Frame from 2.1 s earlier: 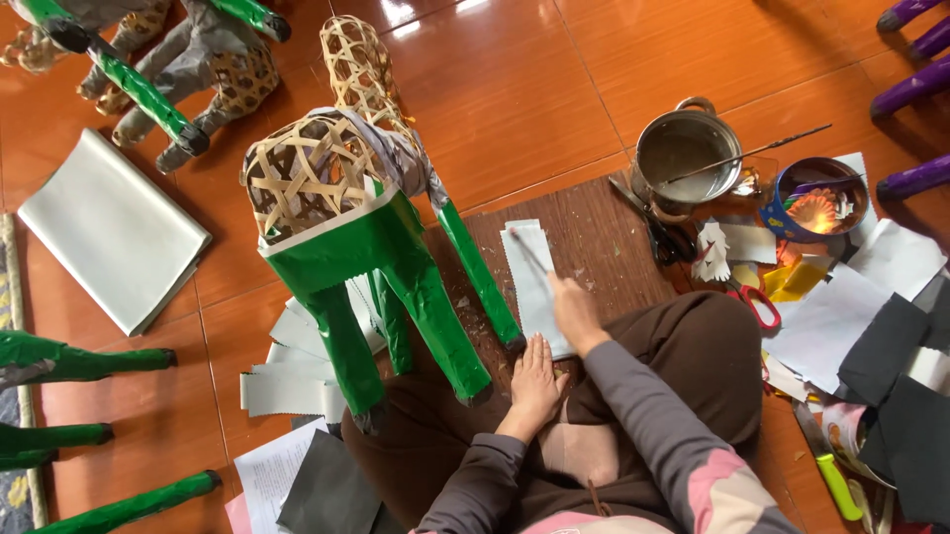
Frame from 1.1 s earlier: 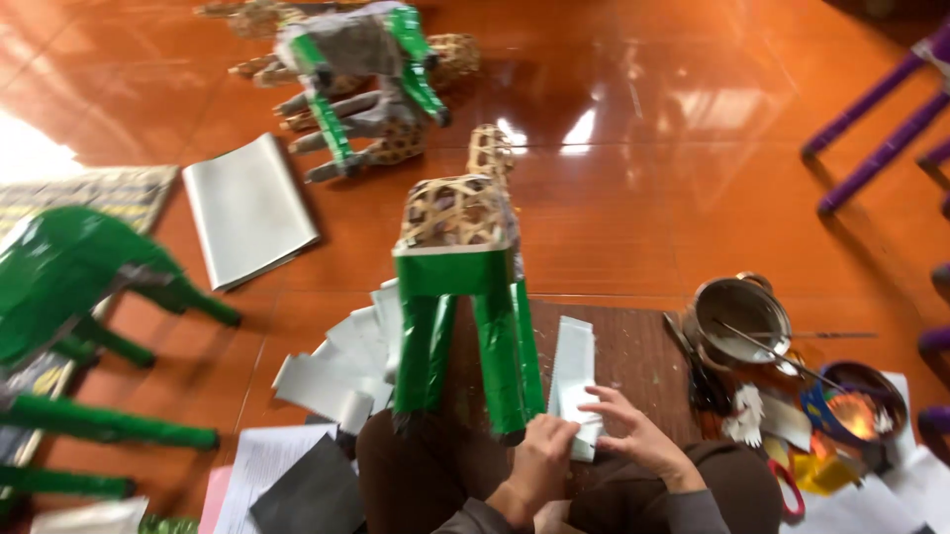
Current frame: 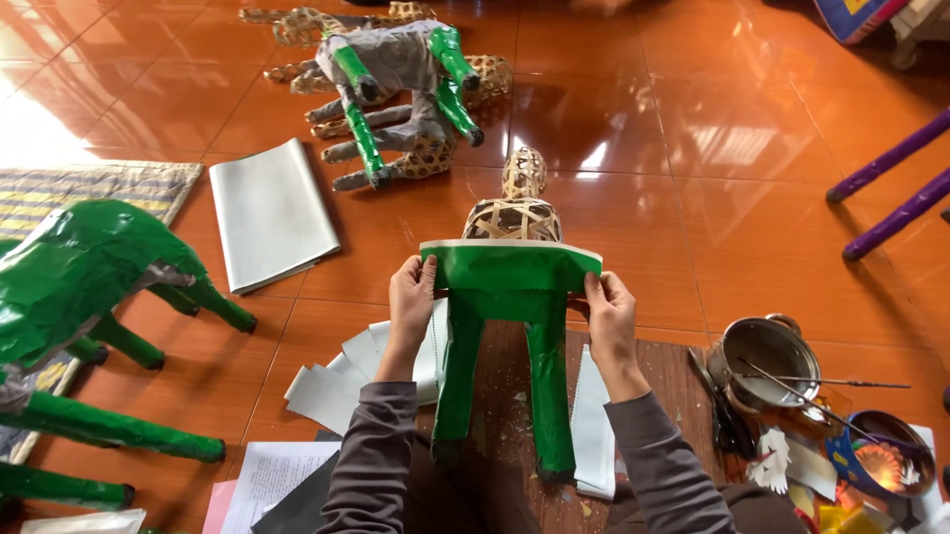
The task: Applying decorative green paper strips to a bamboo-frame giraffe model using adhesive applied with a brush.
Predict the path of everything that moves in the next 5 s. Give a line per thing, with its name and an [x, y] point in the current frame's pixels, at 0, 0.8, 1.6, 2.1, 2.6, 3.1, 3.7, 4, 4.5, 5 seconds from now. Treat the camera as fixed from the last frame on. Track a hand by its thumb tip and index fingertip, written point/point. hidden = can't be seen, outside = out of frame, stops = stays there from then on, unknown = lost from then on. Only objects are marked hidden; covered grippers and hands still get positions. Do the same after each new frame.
bamboo-frame giraffe model with green legs: [512, 274] [512, 274] [533, 273] [535, 265] [530, 252] stops
thin wooden glue brush: [812, 403] [812, 403] [812, 403] [812, 403] [816, 383] [756, 376] [684, 380] [647, 381] [642, 470] [644, 399]
green paper strip with white backing: [511, 267] [536, 269] [538, 273] [547, 265] [549, 242] stops
left hand: [432, 256]/[443, 271] [460, 260]/[470, 268] [473, 267]/[501, 284] [474, 272]/[486, 270] [416, 440]/[462, 459] [623, 478]/[625, 462] [608, 494]/[606, 455] [602, 488]/[603, 456] [588, 462]/[597, 426] [607, 489]/[600, 447]
right hand: [593, 271]/[578, 283] [609, 278]/[607, 261] [594, 299]/[571, 284] [595, 298]/[597, 268] [834, 398]/[836, 387] [747, 400]/[763, 385] [716, 404]/[706, 392] [668, 409]/[658, 391] [677, 509]/[659, 490] [659, 438]/[651, 416]

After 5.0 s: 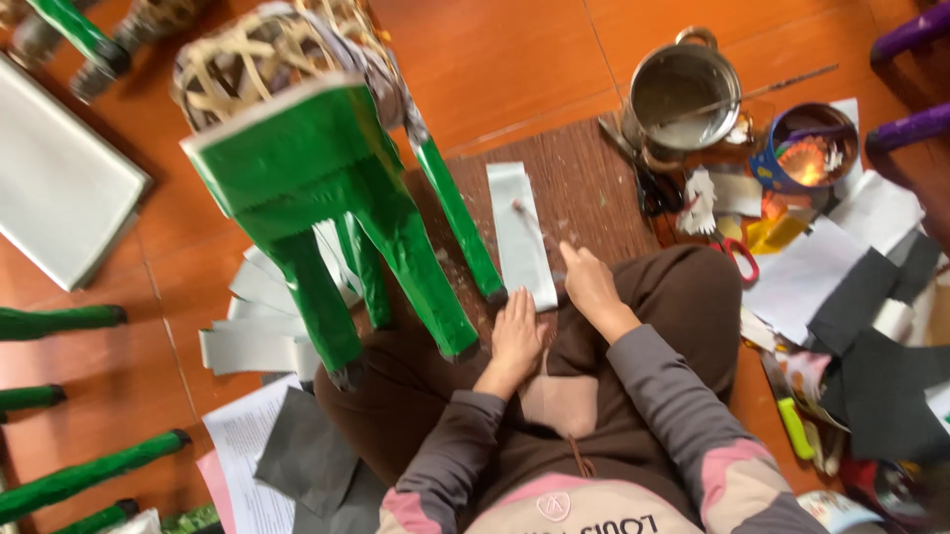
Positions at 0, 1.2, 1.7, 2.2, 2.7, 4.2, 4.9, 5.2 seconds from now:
bamboo-frame giraffe model with green legs: [304, 156] [304, 156] [304, 156] [304, 156] [304, 156] [304, 156] [351, 177] [360, 171]
thin wooden glue brush: [545, 234] [567, 265] [547, 190] [641, 160] [691, 139] stops
green paper strip with white backing: [521, 237] [521, 237] [521, 237] [521, 237] [517, 247] [318, 165] [340, 160] [352, 160]
left hand: [545, 324]/[527, 290] [518, 312]/[521, 288] [554, 321]/[532, 286] [547, 317]/[538, 291] [529, 296]/[528, 294] [216, 210]/[204, 179] [244, 191]/[231, 164] [275, 191]/[270, 166]
right hand: [571, 265]/[558, 247] [594, 249]/[582, 253] [568, 207]/[560, 199] [624, 174]/[617, 162] [637, 190]/[623, 192] [395, 132]/[383, 100] [424, 135]/[412, 110] [420, 146]/[406, 124]

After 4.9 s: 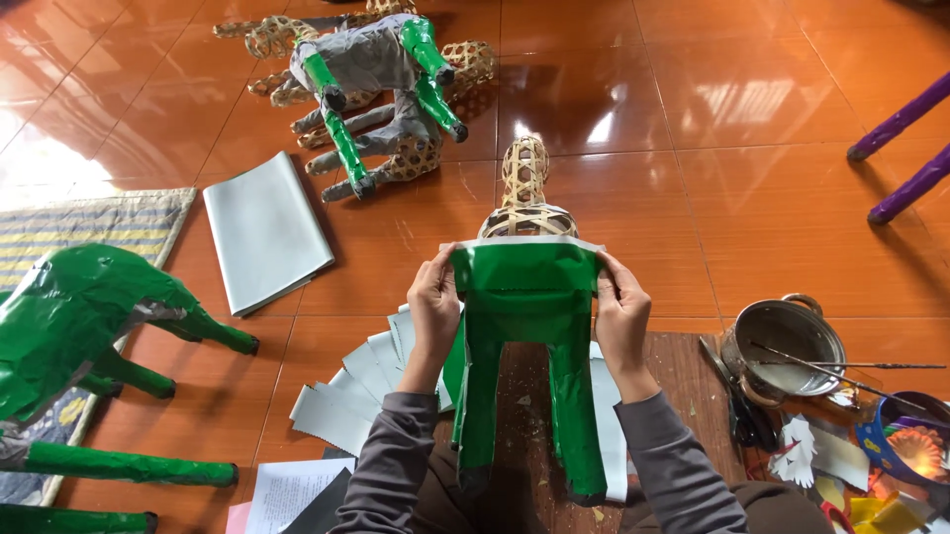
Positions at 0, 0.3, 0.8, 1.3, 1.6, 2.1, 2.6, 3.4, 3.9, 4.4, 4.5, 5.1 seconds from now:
bamboo-frame giraffe model with green legs: [525, 282] [530, 280] [534, 277] [532, 274] [529, 273] [529, 256] [547, 226] [564, 233] [529, 229] stops
thin wooden glue brush: [824, 371] [824, 371] [824, 371] [824, 371] [824, 371] [824, 371] [824, 371] [824, 371] [824, 371] [805, 331] [786, 331] [733, 347]
green paper strip with white backing: [525, 267] [530, 270] [534, 266] [530, 261] [528, 260] [525, 241] [514, 307] hidden hidden hidden hidden hidden
left hand: [452, 264]/[453, 243] [468, 271]/[472, 253] [473, 284]/[481, 253] [473, 283]/[479, 260] [467, 281]/[473, 263] [454, 292]/[455, 270] [498, 397]/[474, 348] [533, 384]/[529, 366] [547, 416]/[543, 416] [588, 454]/[601, 433] [590, 474]/[595, 428] [590, 464]/[593, 424]
right hand: [603, 271]/[600, 251] [592, 278]/[585, 258] [599, 296]/[570, 283] [595, 291]/[589, 259] [632, 257]/[620, 224] [616, 282]/[577, 270] [601, 430]/[593, 350] [570, 385]/[563, 349] [688, 367]/[690, 356] [821, 347]/[825, 324] [798, 346]/[790, 335] [733, 374]/[722, 363]

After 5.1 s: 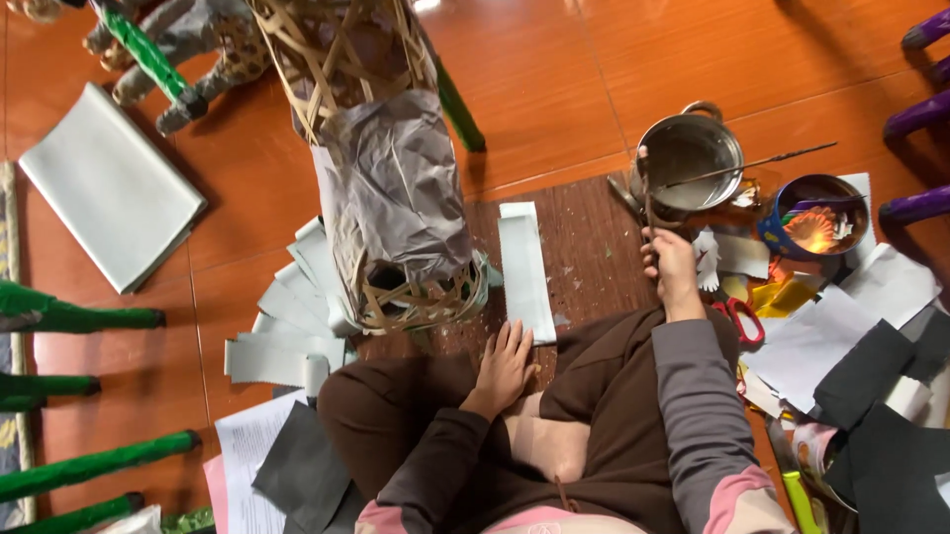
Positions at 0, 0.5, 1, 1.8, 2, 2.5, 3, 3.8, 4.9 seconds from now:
thin wooden glue brush: [649, 212] [546, 250] [564, 305] [568, 254] [544, 247] [559, 248] [546, 243] [633, 222] [712, 234]
green paper strip with white backing: [525, 277] [525, 277] [525, 277] [525, 277] [525, 277] [525, 277] [525, 277] [522, 295] [415, 332]
left hand: [535, 365]/[529, 329] [535, 366]/[537, 335] [505, 343]/[510, 308] [532, 378]/[528, 338] [531, 379]/[527, 337] [533, 382]/[526, 339] [534, 387]/[530, 342] [521, 367]/[529, 345] [303, 367]/[306, 357]
right hand: [653, 238]/[641, 230] [573, 260]/[566, 251] [595, 298]/[588, 290] [595, 263]/[592, 257] [568, 267]/[561, 259] [582, 258]/[581, 256] [568, 253]/[571, 247] [624, 232]/[619, 232] [476, 322]/[468, 323]

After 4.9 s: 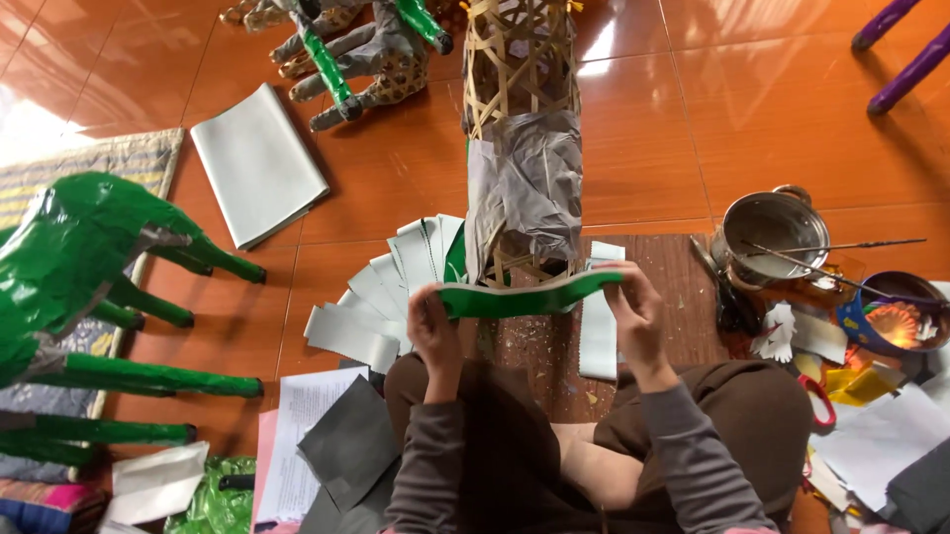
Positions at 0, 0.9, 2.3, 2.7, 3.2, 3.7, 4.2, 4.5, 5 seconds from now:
bamboo-frame giraffe model with green legs: [522, 148] [527, 158] [540, 156] stops
thin wooden glue brush: [816, 270] [816, 270] [816, 270] [816, 270] [795, 259] [744, 267] [640, 284] [662, 316] [666, 355]
green paper strip with white backing: [527, 298] [534, 310] [547, 310] stops
left hand: [433, 296]/[437, 289] [451, 243]/[458, 226] [408, 287]/[420, 264] [590, 372]/[590, 366] [597, 404]/[609, 365] [595, 399]/[607, 361] [595, 394]/[614, 368] [581, 382]/[599, 350] [592, 385]/[607, 357]
right hand: [604, 286]/[596, 285] [586, 270]/[593, 225] [604, 254]/[610, 245] [688, 279]/[690, 285] [792, 286]/[792, 282] [735, 293]/[718, 291] [657, 307]/[654, 299] [693, 321]/[689, 313] [699, 355]/[691, 351]

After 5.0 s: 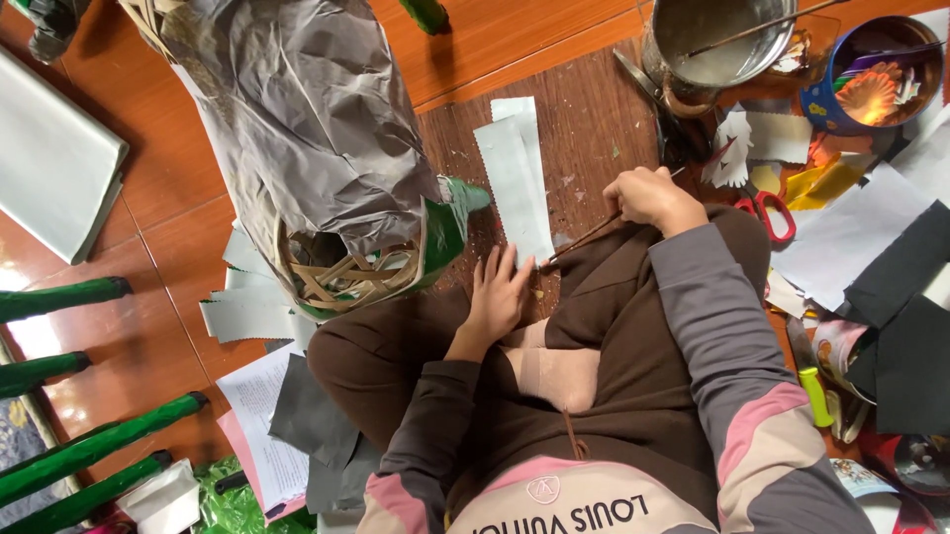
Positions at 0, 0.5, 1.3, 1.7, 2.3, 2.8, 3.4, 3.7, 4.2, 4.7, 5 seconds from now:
thin wooden glue brush: [591, 234] [544, 163] [527, 155] [553, 187] [588, 231] [562, 168] [635, 102] [736, 93] stops
green paper strip with white backing: [515, 193] [515, 193] [515, 193] [515, 193] [515, 193] [515, 193] [515, 193] [511, 212] [502, 232] [459, 286] [412, 239]
left hand: [524, 289]/[530, 256] [533, 305]/[532, 265] [532, 307]/[531, 265] [532, 307]/[532, 265] [517, 292]/[531, 261] [543, 309]/[530, 266] [536, 298]/[527, 266] [512, 266]/[502, 261] [470, 287]/[470, 278] [372, 359]/[360, 354] [268, 313]/[264, 294]
right hand: [628, 217]/[619, 214] [576, 177]/[568, 175] [559, 170]/[560, 176] [579, 155]/[578, 153] [626, 206]/[616, 207] [600, 183]/[592, 178] [635, 126]/[616, 128] [715, 100]/[685, 86] [507, 298]/[498, 288] [485, 306]/[480, 297] [464, 238]/[461, 239]

